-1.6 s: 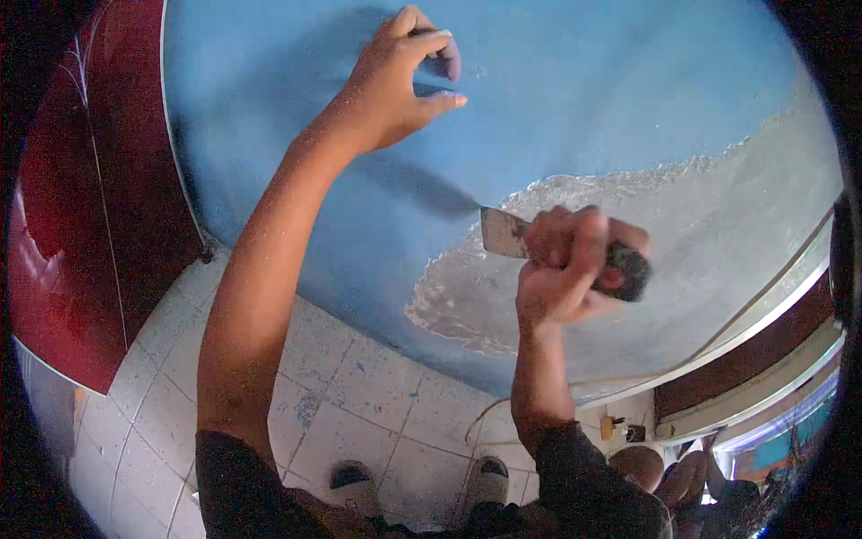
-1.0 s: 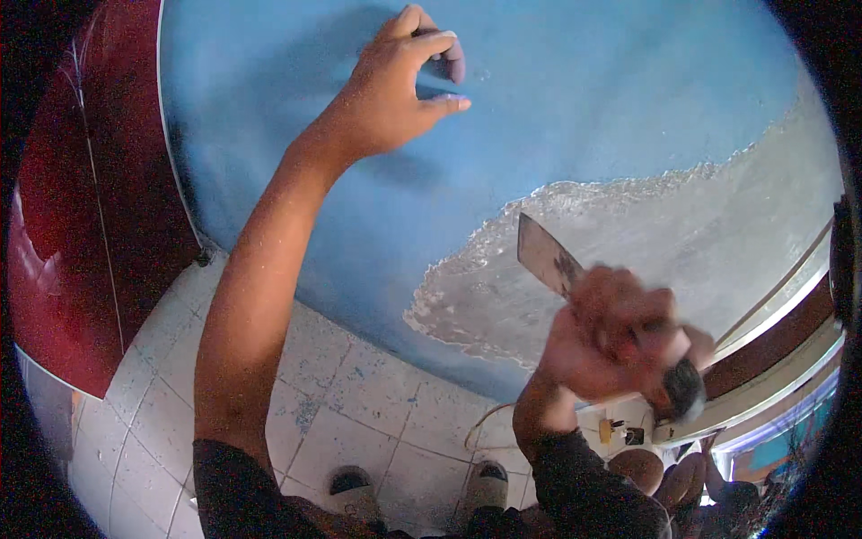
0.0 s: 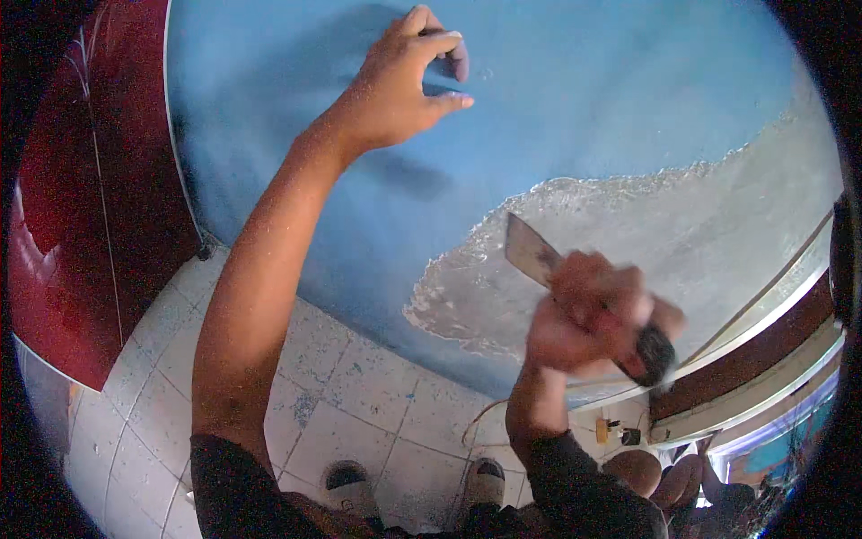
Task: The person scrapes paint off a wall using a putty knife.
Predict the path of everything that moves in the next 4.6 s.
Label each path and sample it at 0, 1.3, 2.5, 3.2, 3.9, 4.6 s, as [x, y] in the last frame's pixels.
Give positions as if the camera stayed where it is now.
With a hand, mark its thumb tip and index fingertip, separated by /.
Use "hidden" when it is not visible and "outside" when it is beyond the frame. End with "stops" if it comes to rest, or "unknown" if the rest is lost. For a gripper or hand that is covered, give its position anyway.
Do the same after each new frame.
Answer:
putty knife with black and red handle: [587, 296] [527, 280] [501, 286] [524, 340] [432, 384] [383, 425]
left hand: [466, 105]/[458, 72] [462, 101]/[452, 72] [473, 104]/[465, 71] [464, 99]/[456, 72] [203, 365]/[190, 356] [207, 513]/[195, 503]
right hand: [595, 266]/[589, 286] [542, 305]/[552, 309] [568, 291]/[536, 301] [510, 355]/[518, 354] [406, 381]/[417, 380] [364, 425]/[377, 427]

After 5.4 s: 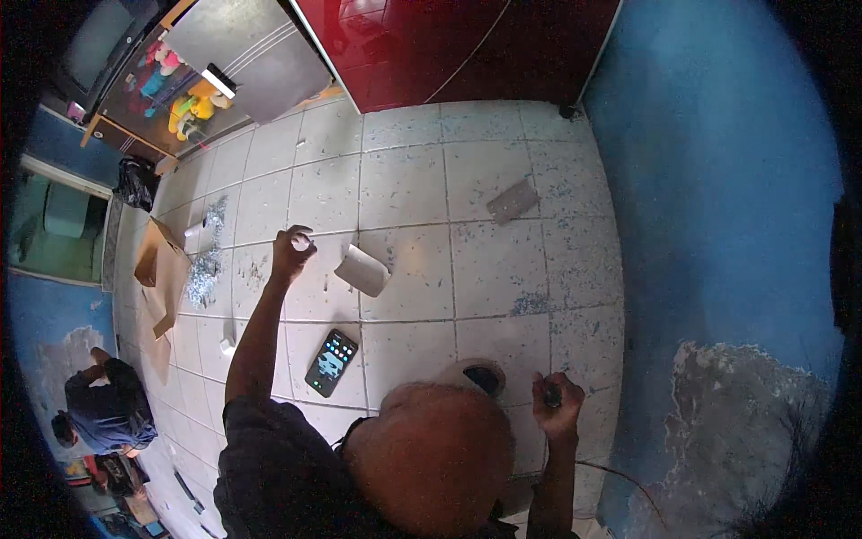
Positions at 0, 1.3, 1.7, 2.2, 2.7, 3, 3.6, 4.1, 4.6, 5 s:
putty knife with black and red handle: [551, 393] hidden [565, 391] [559, 386] [562, 385] [562, 382] [582, 377] [635, 417] [723, 511] hidden
small cigarette butt: [302, 243] hidden [285, 231] [247, 283] [259, 285] [200, 289] hidden hidden hidden hidden
left hand: [312, 247]/[311, 232] [467, 536]/[525, 537] [299, 223]/[301, 219] [252, 284]/[248, 283] [255, 286]/[255, 285] [217, 289]/[205, 285] [367, 420]/[393, 406] unknown
right hand: [538, 378]/[544, 389] [523, 387]/[531, 376] [551, 371]/[555, 382] [545, 368]/[552, 379] [548, 371]/[553, 380] [545, 369]/[553, 377] [562, 365]/[569, 376] [619, 398]/[631, 404] [725, 486]/[727, 492] unknown

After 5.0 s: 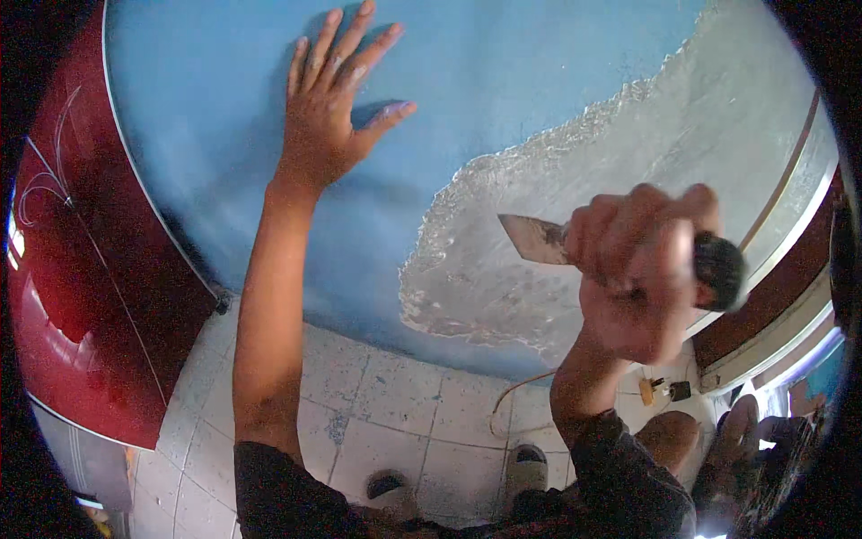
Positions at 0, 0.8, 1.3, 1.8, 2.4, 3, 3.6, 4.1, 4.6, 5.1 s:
putty knife with black and red handle: [620, 253] [579, 301] [549, 311] [513, 274] [484, 290] [464, 288] [440, 292] [441, 285] [461, 317] [464, 329]
left hand: [413, 102]/[406, 28] [420, 97]/[405, 32] [412, 98]/[392, 33] [413, 94]/[391, 33] [411, 96]/[390, 33] [421, 124]/[390, 27] [421, 134]/[390, 27] unknown
right hand: [648, 228]/[639, 243] [552, 220]/[541, 244] [566, 263]/[550, 292] [525, 263]/[531, 288] [473, 246]/[486, 266] [442, 270]/[476, 281] [435, 302]/[465, 310] [445, 277]/[464, 303] [441, 288]/[467, 301] [440, 302]/[467, 315]

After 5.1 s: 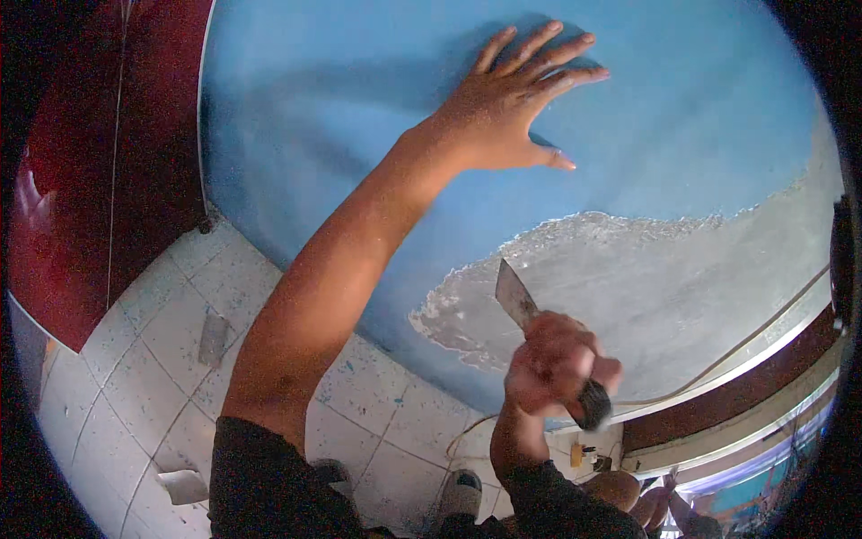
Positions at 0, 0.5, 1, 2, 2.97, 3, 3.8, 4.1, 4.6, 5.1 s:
putty knife with black and red handle: [552, 345] [533, 340] [529, 330] [506, 345] [493, 326] [487, 319] [494, 339] [511, 336] [497, 326] [471, 319]
right hand: [544, 316]/[553, 333] [525, 310]/[517, 329] [514, 304]/[516, 326] [502, 319]/[499, 346] [487, 318]/[490, 333] [485, 321]/[491, 336] [492, 319]/[496, 346] [494, 312]/[498, 338] [528, 335]/[509, 336] [458, 324]/[463, 324]

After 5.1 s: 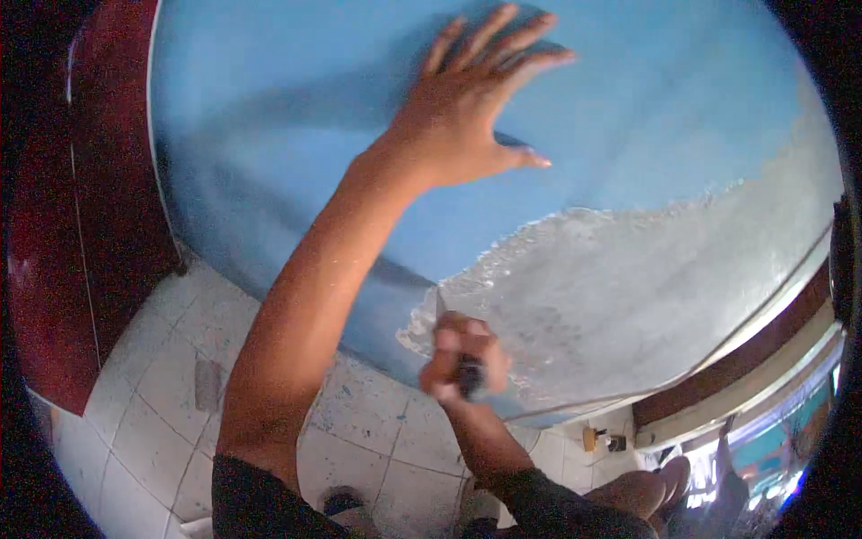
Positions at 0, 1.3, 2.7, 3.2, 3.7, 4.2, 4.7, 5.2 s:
putty knife with black and red handle: [457, 344] [799, 302] [786, 294] [785, 292] [786, 291] [776, 282] [774, 288] [769, 289]
left hand: [541, 159]/[574, 63] [502, 149]/[526, 51] [510, 151]/[536, 47] [506, 152]/[541, 38] [505, 151]/[544, 29] [506, 147]/[545, 29] [501, 145]/[542, 28] unknown
right hand: [444, 351]/[449, 349] [831, 325]/[809, 330] [806, 257]/[791, 275] [810, 283]/[791, 299] [812, 287]/[791, 306] [802, 264]/[783, 290] [797, 266]/[781, 290] [790, 266]/[767, 280]

